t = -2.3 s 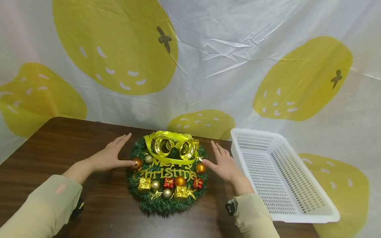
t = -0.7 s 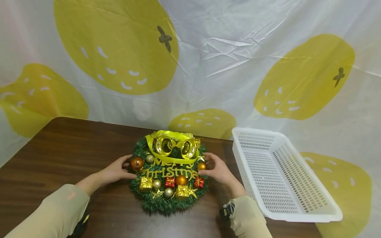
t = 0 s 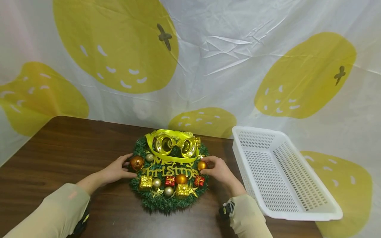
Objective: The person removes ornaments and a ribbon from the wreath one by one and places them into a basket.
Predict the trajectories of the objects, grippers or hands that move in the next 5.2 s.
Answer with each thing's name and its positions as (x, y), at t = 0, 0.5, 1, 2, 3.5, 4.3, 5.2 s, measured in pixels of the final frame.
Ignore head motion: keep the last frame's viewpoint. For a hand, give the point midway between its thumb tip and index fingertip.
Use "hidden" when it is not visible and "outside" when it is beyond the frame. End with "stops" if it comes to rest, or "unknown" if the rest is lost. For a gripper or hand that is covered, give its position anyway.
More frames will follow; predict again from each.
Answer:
shiny orange ball ornament: (202, 166) (203, 162) (206, 157) (210, 139) (252, 135) (259, 146) (253, 165)
right hand: (202, 163) (203, 161) (206, 155) (210, 138) (251, 133) (256, 145) (243, 134)

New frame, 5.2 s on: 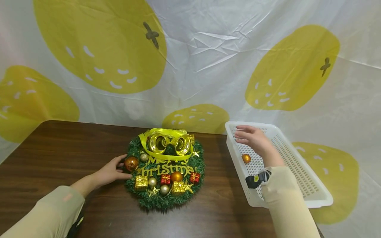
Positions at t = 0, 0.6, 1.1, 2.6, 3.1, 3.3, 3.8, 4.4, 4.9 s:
orange ball ornament: (177, 177) (177, 177) (177, 177) (176, 175) (178, 169) (179, 169) (182, 162) (195, 149) (213, 137)
right hand: (236, 129) (211, 138) (192, 153) (177, 169) (180, 163) (181, 162) (185, 156) (197, 143) (215, 133)

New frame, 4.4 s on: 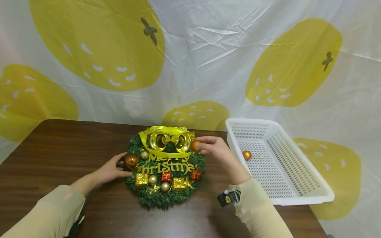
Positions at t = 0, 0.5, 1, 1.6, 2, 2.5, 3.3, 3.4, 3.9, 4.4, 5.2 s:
orange ball ornament: (195, 146) (213, 135) (230, 129) (248, 126) (257, 131) (258, 140) (257, 162) stops
right hand: (198, 141) (215, 131) (230, 125) (247, 123) (256, 128) (257, 135) (256, 141) (255, 139) (242, 130) (220, 133) (189, 147)

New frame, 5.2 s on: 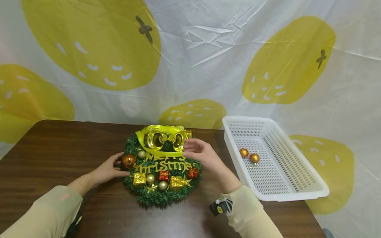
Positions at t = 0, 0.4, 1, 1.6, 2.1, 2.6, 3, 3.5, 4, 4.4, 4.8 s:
small gold ball ornament: (150, 178) (150, 178) (150, 178) (150, 178) (150, 178) (150, 178) (150, 175) (153, 168) (160, 160) (165, 157) (180, 146)
right hand: (186, 145) (174, 152) (163, 161) (154, 169) (153, 175) (154, 176) (154, 174) (156, 166) (163, 159) (168, 155) (183, 145)

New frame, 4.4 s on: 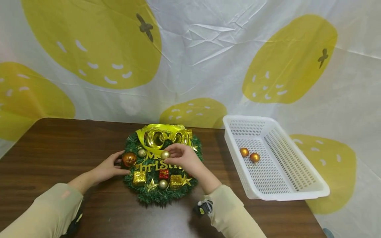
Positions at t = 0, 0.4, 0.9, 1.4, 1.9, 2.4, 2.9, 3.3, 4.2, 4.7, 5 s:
small gold ball ornament: (165, 155) (181, 145) (208, 134) (229, 131) (249, 134) (258, 141) (249, 168) stops
right hand: (168, 154) (183, 144) (209, 133) (228, 131) (248, 133) (255, 140) (255, 141) (247, 136) (195, 145) (174, 163) (169, 170)

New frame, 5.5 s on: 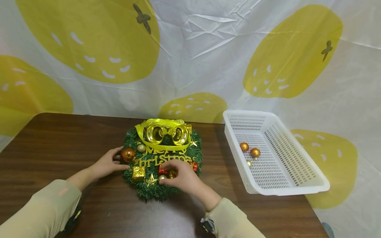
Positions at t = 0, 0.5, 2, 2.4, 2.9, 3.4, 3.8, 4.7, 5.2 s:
small gold ball ornament: (162, 179) (162, 179) (163, 173) (166, 164) (179, 151) (202, 136) (223, 129) (255, 143) hidden
right hand: (164, 172) (165, 178) (167, 171) (169, 162) (182, 149) (204, 133) (224, 127) (253, 142) (253, 142)

